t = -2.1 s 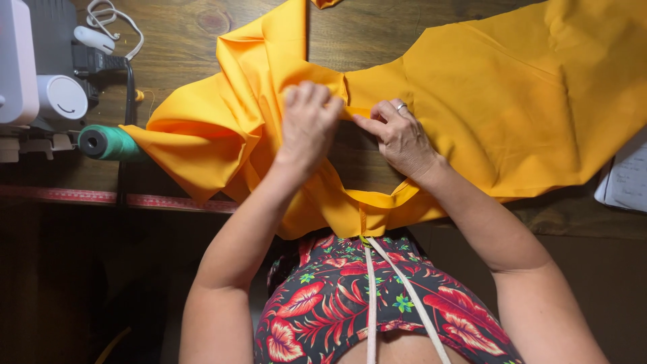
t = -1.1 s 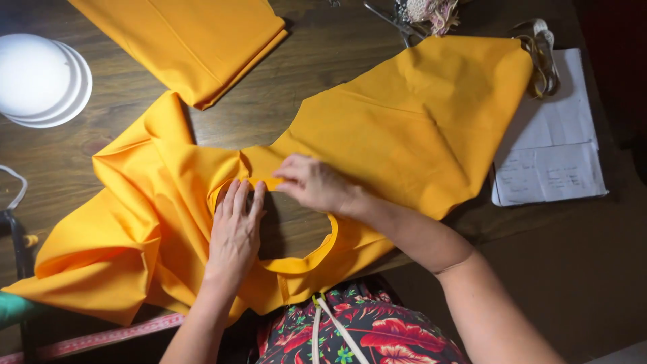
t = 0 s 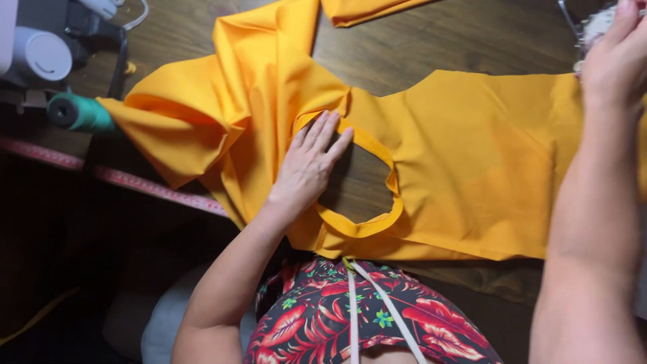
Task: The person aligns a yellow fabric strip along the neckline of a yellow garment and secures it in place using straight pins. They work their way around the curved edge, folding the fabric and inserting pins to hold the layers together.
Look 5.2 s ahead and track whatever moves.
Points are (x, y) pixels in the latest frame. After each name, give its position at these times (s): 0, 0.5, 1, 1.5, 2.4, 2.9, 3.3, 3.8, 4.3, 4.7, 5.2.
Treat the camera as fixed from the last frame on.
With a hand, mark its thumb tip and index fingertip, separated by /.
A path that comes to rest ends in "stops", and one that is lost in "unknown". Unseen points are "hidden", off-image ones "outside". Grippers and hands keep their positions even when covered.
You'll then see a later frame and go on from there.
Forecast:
yellow garment: (420, 162) (421, 159) (421, 158) (425, 144) (429, 153) stops
left hand: (325, 159)/(352, 130) (337, 163)/(337, 132) (337, 164)/(341, 136) (335, 164)/(340, 136) (338, 133)/(331, 132) (338, 130)/(337, 134) (337, 131)/(335, 134) (339, 137)/(331, 133) (335, 137)/(330, 129) stops

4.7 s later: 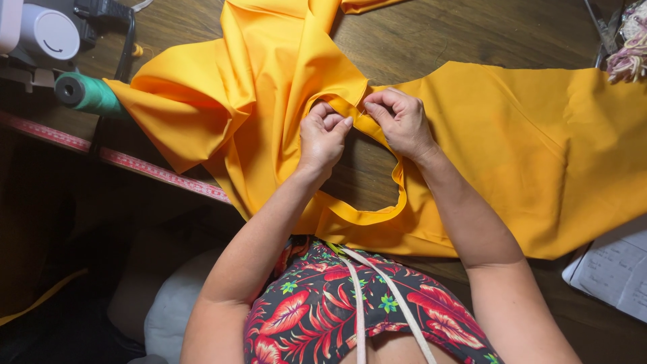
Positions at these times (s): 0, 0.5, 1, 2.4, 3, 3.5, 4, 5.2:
yellow garment: (445, 140) (445, 141) (446, 139) (446, 137) (445, 135) (444, 135) (431, 119) (429, 137)
straight pin: (361, 110) (361, 111) (362, 112) (361, 111) (358, 112) (355, 116) (349, 116) (349, 116)
left hand: (350, 118)/(345, 108) (349, 117)/(342, 107) (350, 117)/(345, 105) (350, 111)/(340, 109) (353, 118)/(341, 103) (352, 111)/(337, 97) (337, 138)/(341, 139) (359, 169)/(375, 137)
right hand: (367, 103)/(365, 105) (368, 102)/(364, 106) (366, 103)/(363, 108) (368, 101)/(364, 105) (363, 103)/(365, 105) (361, 107)/(360, 108) (388, 150)/(396, 135) (403, 155)/(400, 153)

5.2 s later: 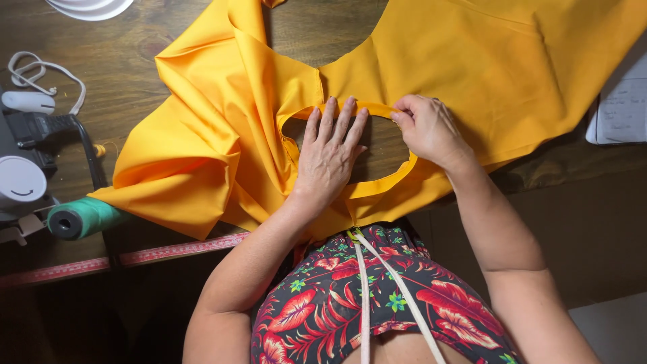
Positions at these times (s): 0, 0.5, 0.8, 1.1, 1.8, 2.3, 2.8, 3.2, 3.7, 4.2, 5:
left hand: (365, 146)/(366, 109) (367, 129)/(366, 109) (377, 108)/(373, 112) (376, 109)/(375, 106) (370, 105)/(366, 111) (381, 107)/(374, 107) (382, 105)/(375, 107) (380, 107)/(374, 105) (378, 125)/(381, 118) (374, 133)/(383, 111) (380, 139)/(391, 113)
right hand: (397, 112)/(393, 112) (397, 114)/(398, 112) (393, 117)/(393, 116) (391, 115)/(391, 116) (394, 113)/(397, 118) (399, 110)/(402, 116) (394, 111)/(394, 116) (396, 111)/(401, 107) (395, 108)/(403, 109) (398, 120)/(394, 118) (404, 116)/(411, 112)

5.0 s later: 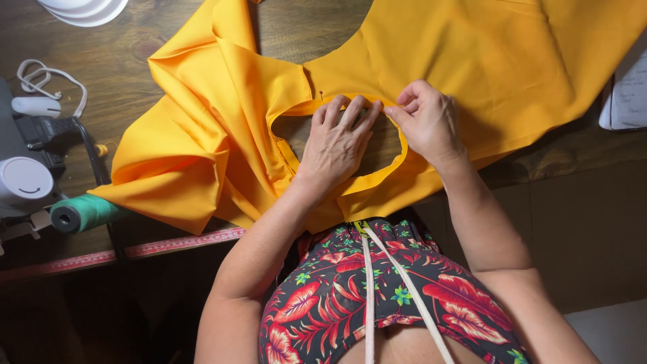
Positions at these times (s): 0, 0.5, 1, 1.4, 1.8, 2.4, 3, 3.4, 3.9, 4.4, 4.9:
yellow garment: (404, 75) (408, 77) stops
left hand: (369, 131)/(379, 103) (367, 135)/(381, 102) (368, 132)/(370, 96) (370, 131)/(368, 93) (371, 133)/(381, 96) (389, 134)/(384, 98) (388, 140)/(373, 101) (404, 150)/(378, 101) (404, 158)/(387, 103) (404, 159)/(376, 102) (405, 161)/(378, 105)
right hand: (395, 107)/(402, 102) (400, 112)/(403, 110) (394, 104)/(398, 109) (397, 106)/(401, 112) (403, 120)/(407, 122) (403, 123)/(408, 137) (398, 113)/(403, 121) (404, 130)/(413, 127) (411, 137)/(414, 136) (404, 139)/(401, 118) (405, 141)/(396, 117)

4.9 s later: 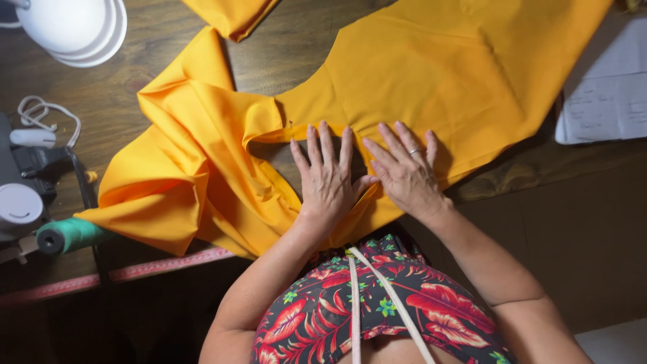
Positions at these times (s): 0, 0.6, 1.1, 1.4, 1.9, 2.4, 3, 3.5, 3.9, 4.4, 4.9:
yellow garment: (376, 107) (376, 102) (380, 109) (377, 109) (403, 146) (405, 150) (400, 146) (397, 142) (395, 139) (397, 140) (402, 139)
left hand: (376, 181)/(347, 130) (374, 170)/(351, 129) (372, 169)/(348, 129) (371, 167)/(354, 129) (371, 172)/(357, 137) (371, 174)/(356, 137) (372, 172)/(357, 137) (373, 172)/(356, 138) (374, 173)/(356, 137) (365, 168)/(335, 141) (340, 135)/(345, 135)
right hand: (373, 163)/(364, 141) (375, 162)/(365, 131) outside outside (345, 109)/(344, 109) (341, 118)/(343, 118) (345, 120)/(346, 118) (351, 122)/(346, 122) (348, 128)/(343, 125) (346, 126)/(347, 123) (346, 123)/(347, 121)

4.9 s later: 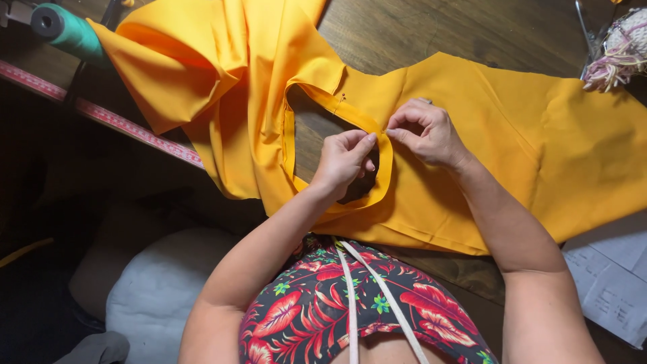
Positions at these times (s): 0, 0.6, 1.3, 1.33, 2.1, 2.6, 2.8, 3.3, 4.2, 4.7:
yellow garment: (421, 180) (420, 180) (419, 180) (419, 180) (414, 192) (423, 154) (424, 157) (422, 149) (410, 149) (411, 150)
straight pin: (382, 133) (382, 133) (377, 132) (377, 132) (373, 143) stops
left hand: (373, 137)/(377, 141) (371, 137)/(375, 143) (366, 133)/(373, 137) (365, 133)/(373, 137) (373, 168)/(358, 142) (371, 206)/(354, 180) (375, 203)/(351, 185) (365, 200)/(353, 197) (370, 181)/(383, 113) (338, 207)/(339, 169)
right hand: (387, 132)/(390, 130) (388, 132)/(389, 130) (383, 130)/(383, 128) (383, 129)/(383, 129) (385, 136)/(386, 121) (378, 184)/(389, 173) (376, 187)/(386, 175) (377, 189)/(373, 171) (379, 206)/(376, 188) (377, 244)/(385, 222)

